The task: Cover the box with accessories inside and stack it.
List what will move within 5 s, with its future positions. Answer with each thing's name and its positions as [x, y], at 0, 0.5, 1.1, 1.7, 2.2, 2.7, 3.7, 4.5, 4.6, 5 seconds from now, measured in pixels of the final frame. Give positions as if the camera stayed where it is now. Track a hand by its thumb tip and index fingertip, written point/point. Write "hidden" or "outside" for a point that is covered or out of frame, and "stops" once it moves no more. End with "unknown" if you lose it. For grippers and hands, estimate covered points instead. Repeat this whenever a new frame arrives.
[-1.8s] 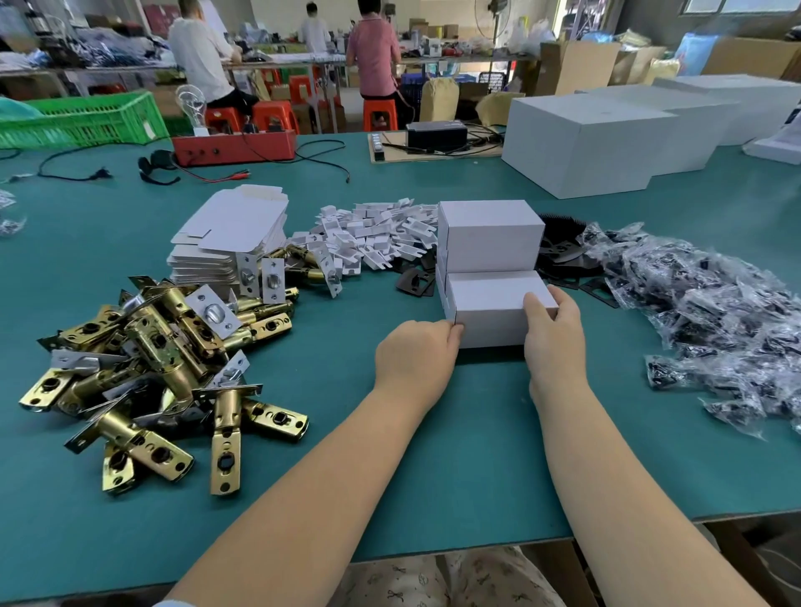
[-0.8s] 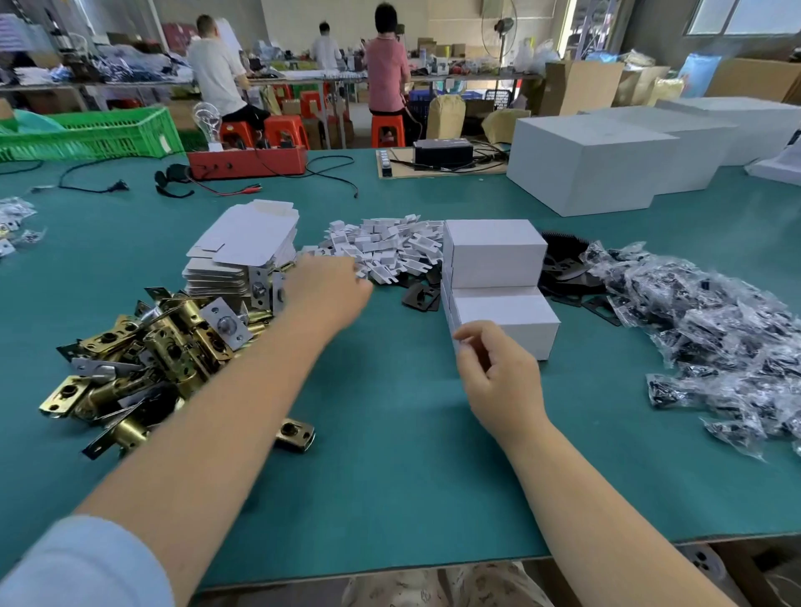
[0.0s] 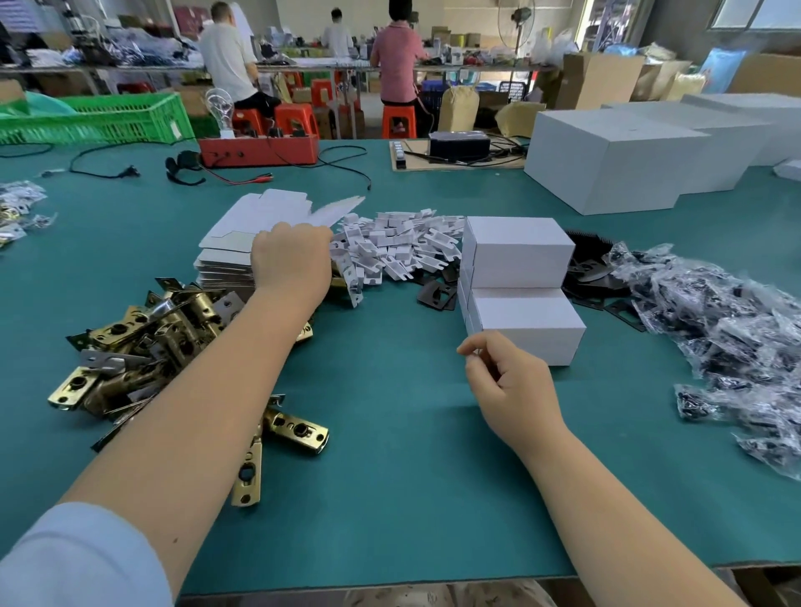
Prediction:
white folding cardboard box: [300, 220] [416, 261] [474, 322] [479, 316] [483, 321] [477, 327] [453, 380] [449, 330] [436, 322] [447, 310]
left hand: [299, 249]/[321, 236] [390, 324]/[364, 259] [447, 368]/[433, 333] [457, 375]/[446, 340] [445, 373]/[451, 350] [438, 387]/[473, 380] [429, 326]/[435, 366] [422, 321]/[403, 375] [413, 315]/[385, 362] [404, 306]/[434, 338]
right hand: [470, 357]/[460, 361] [465, 337]/[464, 312] [485, 337]/[508, 287] [479, 340]/[502, 284] [524, 311]/[488, 305] [499, 326]/[480, 313] [486, 329]/[485, 365] [463, 340]/[482, 332] [454, 349]/[466, 331] [472, 337]/[458, 334]

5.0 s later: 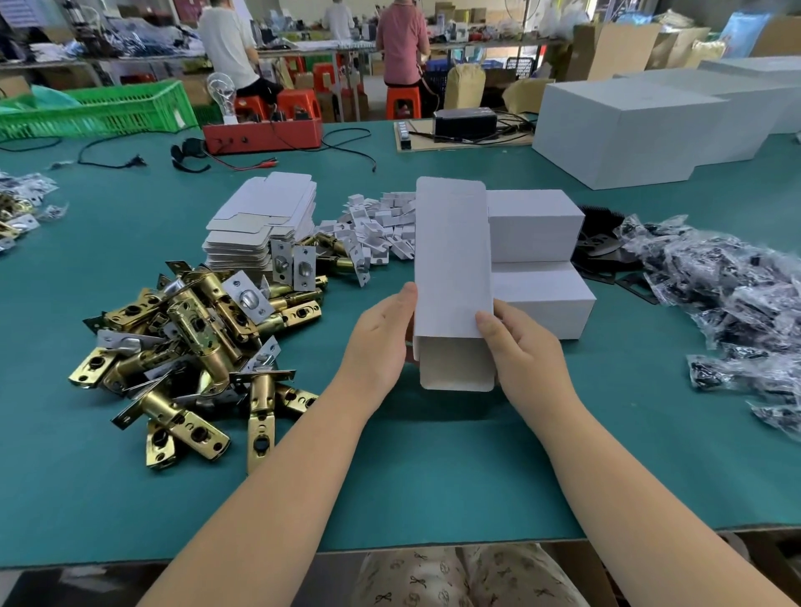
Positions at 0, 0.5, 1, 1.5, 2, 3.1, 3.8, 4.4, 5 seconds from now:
white folding cardboard box: [453, 278] [463, 278] [440, 288] [452, 288] [404, 307] [399, 298] [392, 290] [419, 312] [431, 313]
left hand: [411, 280]/[442, 312] [427, 324]/[429, 252] [424, 319]/[414, 262] [436, 321]/[424, 261] [396, 287]/[426, 279] [429, 342]/[444, 299] [434, 329]/[434, 281] [458, 375]/[464, 320] [470, 373]/[462, 319]
right hand: [480, 310]/[465, 307] [506, 288]/[480, 262] [466, 333]/[476, 275] [470, 318]/[474, 279] [448, 338]/[437, 317] [461, 341]/[476, 302] [516, 301]/[498, 279] [503, 321]/[508, 271] [503, 289]/[460, 287]

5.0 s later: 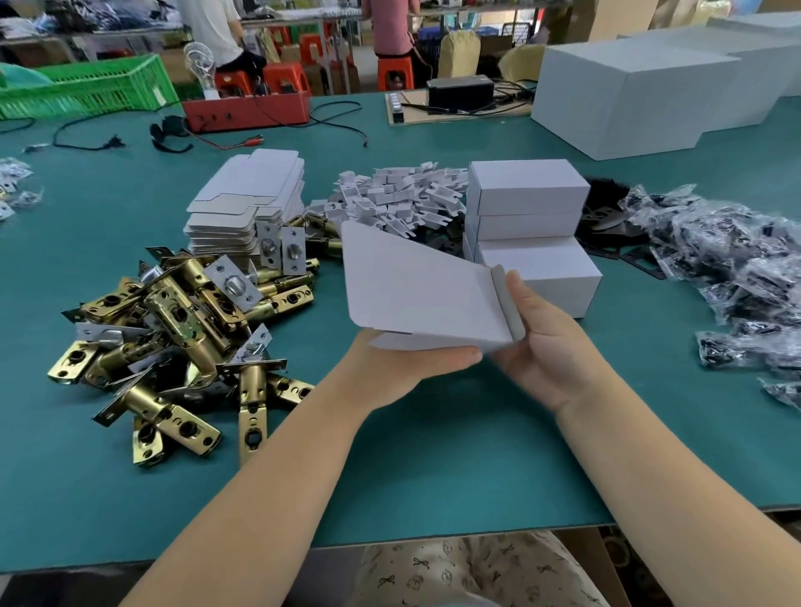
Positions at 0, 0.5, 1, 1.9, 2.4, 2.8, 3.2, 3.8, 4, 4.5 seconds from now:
white folding cardboard box: [428, 295] [425, 285] [441, 270] [444, 282] [446, 280] [433, 287] [446, 287] [466, 286] [429, 315] [414, 287]
left hand: [471, 358]/[461, 300] [465, 319]/[463, 299] [426, 287]/[420, 250] [437, 310]/[433, 262] [437, 308]/[443, 269] [421, 311]/[379, 216] [446, 315]/[395, 225] [401, 319]/[416, 243] [376, 276]/[396, 251] [375, 280]/[377, 273]
right hand: [505, 267]/[458, 266] [498, 271]/[464, 294] [540, 261]/[511, 240] [506, 268]/[542, 226] [551, 262]/[520, 243] [499, 277]/[503, 243] [504, 278]/[521, 230] [527, 274]/[518, 276] [498, 280]/[481, 294] [497, 283]/[476, 300]

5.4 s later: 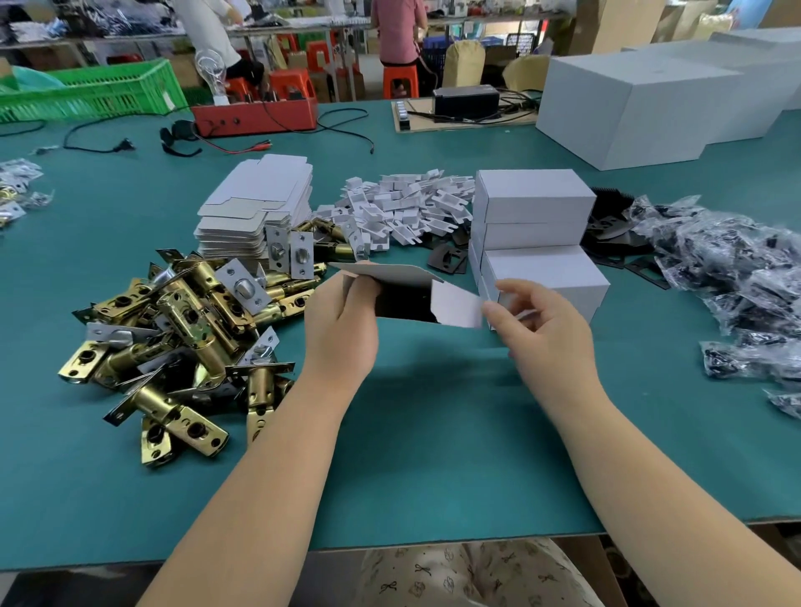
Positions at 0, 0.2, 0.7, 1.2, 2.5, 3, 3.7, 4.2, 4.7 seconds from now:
white folding cardboard box: [416, 298] [425, 308] [462, 321] [455, 319] [455, 328] [454, 326] [460, 328] stops
brass door latch: hidden hidden hidden [346, 249] [346, 249] [346, 249] [346, 249] [354, 244] [370, 253]
left hand: [366, 283]/[386, 307] [386, 278]/[371, 320] [406, 286]/[418, 253] [393, 288]/[428, 246] [452, 289]/[439, 294] [429, 277]/[446, 287] [391, 241]/[406, 252] [349, 229]/[360, 233] [375, 243]/[373, 251]
right hand: [487, 296]/[489, 283] [468, 322]/[475, 285] [508, 286]/[487, 316] [514, 304]/[494, 264] [464, 312]/[472, 273] [461, 309]/[464, 270] [471, 302]/[468, 286] stops

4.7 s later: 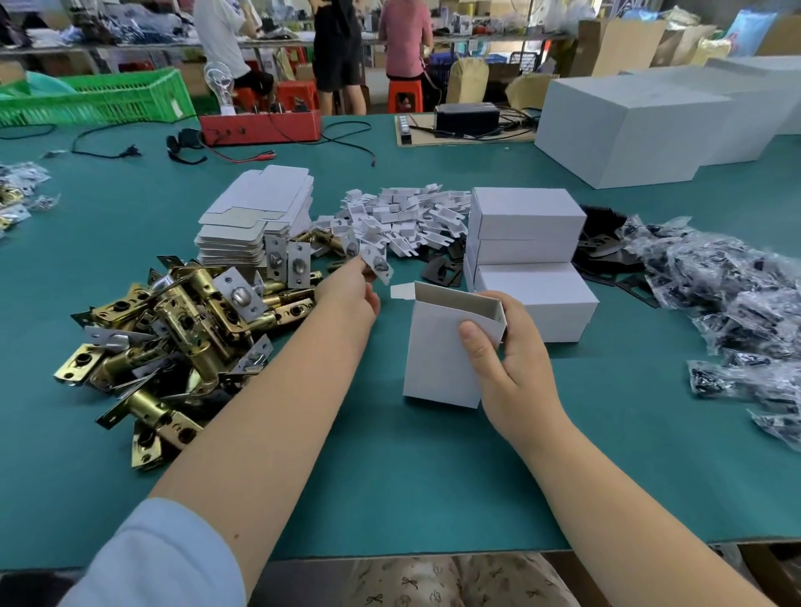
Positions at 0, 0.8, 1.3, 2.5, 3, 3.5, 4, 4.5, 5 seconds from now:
brass door latch: [365, 265] [467, 270] [456, 268] hidden hidden hidden hidden hidden hidden
small white plastic insert: hidden hidden hidden hidden hidden hidden [463, 262] [452, 300] [479, 309]
left hand: [372, 254]/[370, 262] [472, 272]/[495, 253] [455, 273]/[478, 269] [340, 248]/[342, 236] [366, 263]/[367, 249] [363, 260]/[367, 238] [452, 277]/[475, 169] [453, 278]/[500, 243] [512, 292]/[509, 251]
right hand: [465, 317]/[459, 304] [452, 329]/[454, 304] [457, 328]/[457, 304] [456, 333]/[456, 303] [458, 331]/[458, 307] [460, 329]/[458, 305] stops

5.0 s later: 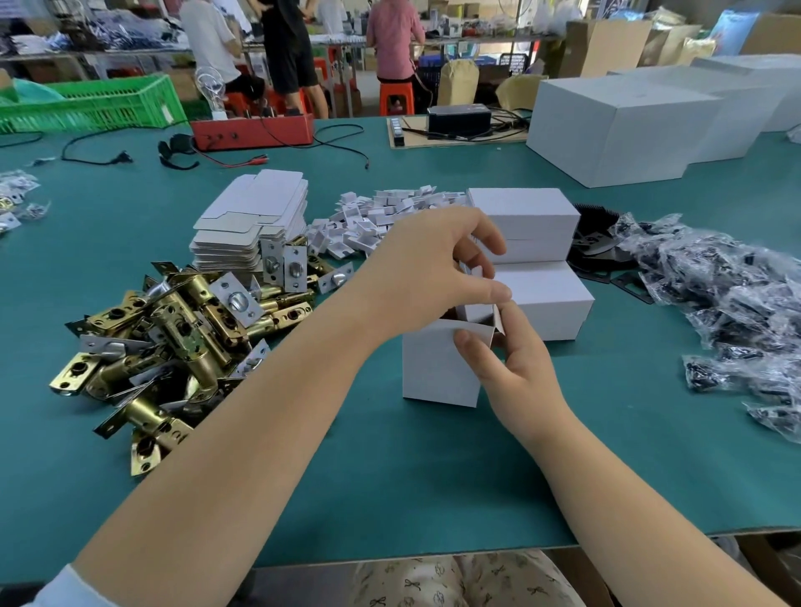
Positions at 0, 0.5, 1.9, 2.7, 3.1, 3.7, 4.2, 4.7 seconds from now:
black strike plate: hidden hidden hidden [386, 254] [386, 272] [385, 307] [385, 295] [449, 272]
left hand: [509, 291]/[506, 251] [465, 298]/[463, 289] [442, 274]/[430, 270] [385, 219]/[394, 232] [421, 280]/[408, 271] [402, 277]/[395, 298] [393, 283]/[414, 266] [411, 288]/[443, 278]
right hand: [461, 327]/[454, 297] [460, 329]/[454, 307] [457, 335]/[455, 309] [461, 334]/[461, 300] [460, 334]/[466, 295] [408, 292]/[377, 279] [402, 291]/[394, 279] [466, 270]/[472, 225]

